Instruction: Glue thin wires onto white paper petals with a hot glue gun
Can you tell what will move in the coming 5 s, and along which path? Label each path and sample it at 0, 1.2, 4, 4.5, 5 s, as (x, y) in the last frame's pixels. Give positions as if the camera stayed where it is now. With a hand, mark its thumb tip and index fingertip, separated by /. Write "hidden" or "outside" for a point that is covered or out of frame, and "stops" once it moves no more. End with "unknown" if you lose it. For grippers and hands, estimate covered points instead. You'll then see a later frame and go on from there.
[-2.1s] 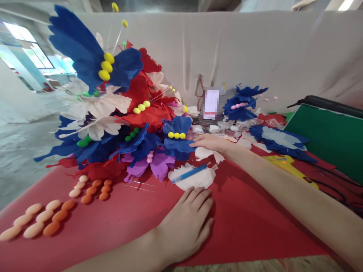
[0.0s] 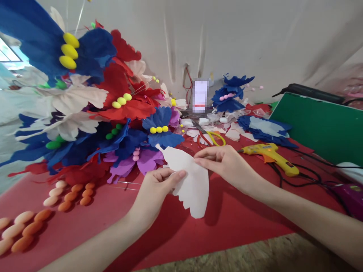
white paper petal: (190, 180) (196, 196) (138, 136) (159, 152) (172, 165)
left hand: (185, 172)/(179, 189) (194, 189)/(179, 203) (133, 128)/(130, 129) (155, 144)/(155, 151) (175, 159)/(173, 161)
right hand: (194, 159)/(193, 165) (203, 142)/(206, 137) unknown

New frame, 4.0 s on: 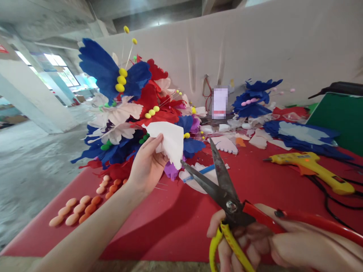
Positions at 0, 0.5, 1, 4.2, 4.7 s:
white paper petal: (169, 141) (187, 155) (199, 166) (199, 169) (202, 170)
left hand: (166, 134)/(164, 135) (183, 148)/(183, 153) (201, 161)/(199, 163) (198, 163)/(202, 167) (200, 164)/(204, 166)

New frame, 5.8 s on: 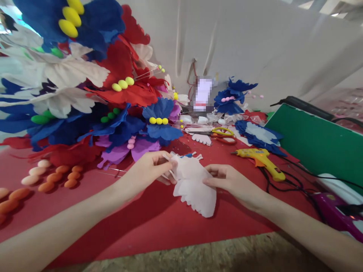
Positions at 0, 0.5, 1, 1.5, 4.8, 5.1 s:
white paper petal: (196, 189) (208, 178) (212, 214) (201, 210) (202, 193) (202, 192)
white paper petal: (180, 165) (184, 178) (186, 182) (180, 179) (189, 177) (189, 177)
thin white wire: hidden hidden hidden hidden (198, 90) (205, 35)
blue pen: hidden (180, 159) (181, 159) (180, 153) (172, 165) (172, 165)
left hand: (179, 163)/(176, 169) (165, 169)/(161, 178) (170, 159)/(168, 163) (175, 156)/(173, 158) (194, 214)/(204, 207) (192, 218)/(205, 207)
right hand: (200, 183)/(198, 179) (215, 167)/(214, 170) (214, 190)/(206, 195) (202, 191)/(188, 183) (197, 63)/(194, 65) outside

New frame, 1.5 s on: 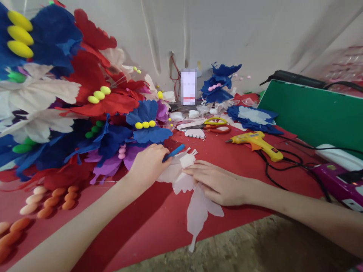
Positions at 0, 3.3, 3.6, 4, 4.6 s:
white paper petal: (201, 206) (200, 189) stops
white paper petal: (179, 178) (187, 174) stops
thin white wire: hidden (180, 84) (167, 24) hidden hidden
blue pen: (172, 153) (168, 166) stops
left hand: (168, 157)/(167, 159) (193, 212)/(203, 202) (191, 216)/(204, 202) (198, 229)/(209, 203) (198, 232)/(208, 203)
right hand: (199, 187)/(185, 181) (172, 56)/(170, 58) outside (182, 95)/(181, 97) (189, 124)/(190, 121)

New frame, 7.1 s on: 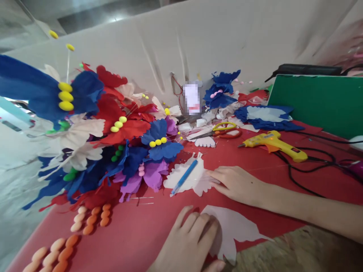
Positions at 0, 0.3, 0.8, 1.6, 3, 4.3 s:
white paper petal: (230, 228) (225, 229) (207, 214) stops
thin white wire: (246, 171) (236, 174) (223, 194) (216, 203) (221, 197) (211, 154)
left hand: (225, 269)/(218, 226) (201, 255)/(208, 229) (193, 240)/(202, 230) (194, 242)/(205, 228) (193, 240)/(204, 220) (204, 184)/(204, 191)
right hand: (212, 182)/(208, 179) (219, 176)/(215, 178) (220, 195)/(220, 204) (212, 207)/(216, 215) (217, 201)/(216, 205) (236, 151)/(246, 161)

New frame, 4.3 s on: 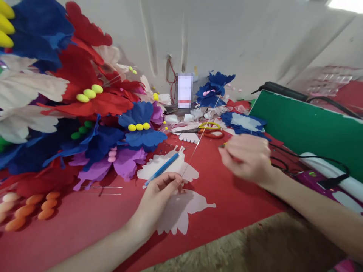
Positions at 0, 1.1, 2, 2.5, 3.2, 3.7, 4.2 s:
red and yellow handled scissors: (199, 130) (199, 130) (200, 123) (224, 135) (212, 174) (210, 164) (208, 154)
thin white wire: (196, 149) (195, 145) (197, 142) (172, 146) (197, 158) (198, 162) (184, 182)
left hand: (183, 179)/(181, 185) (180, 178)/(180, 185) (182, 179)/(181, 185) (175, 151)/(175, 156) (202, 167)/(193, 173) (203, 169)/(195, 175) (198, 166)/(195, 174)
right hand: (220, 149)/(226, 160) (201, 117)/(201, 113) (212, 126)/(206, 123) (226, 145)/(211, 148) (227, 195)/(216, 195) unknown

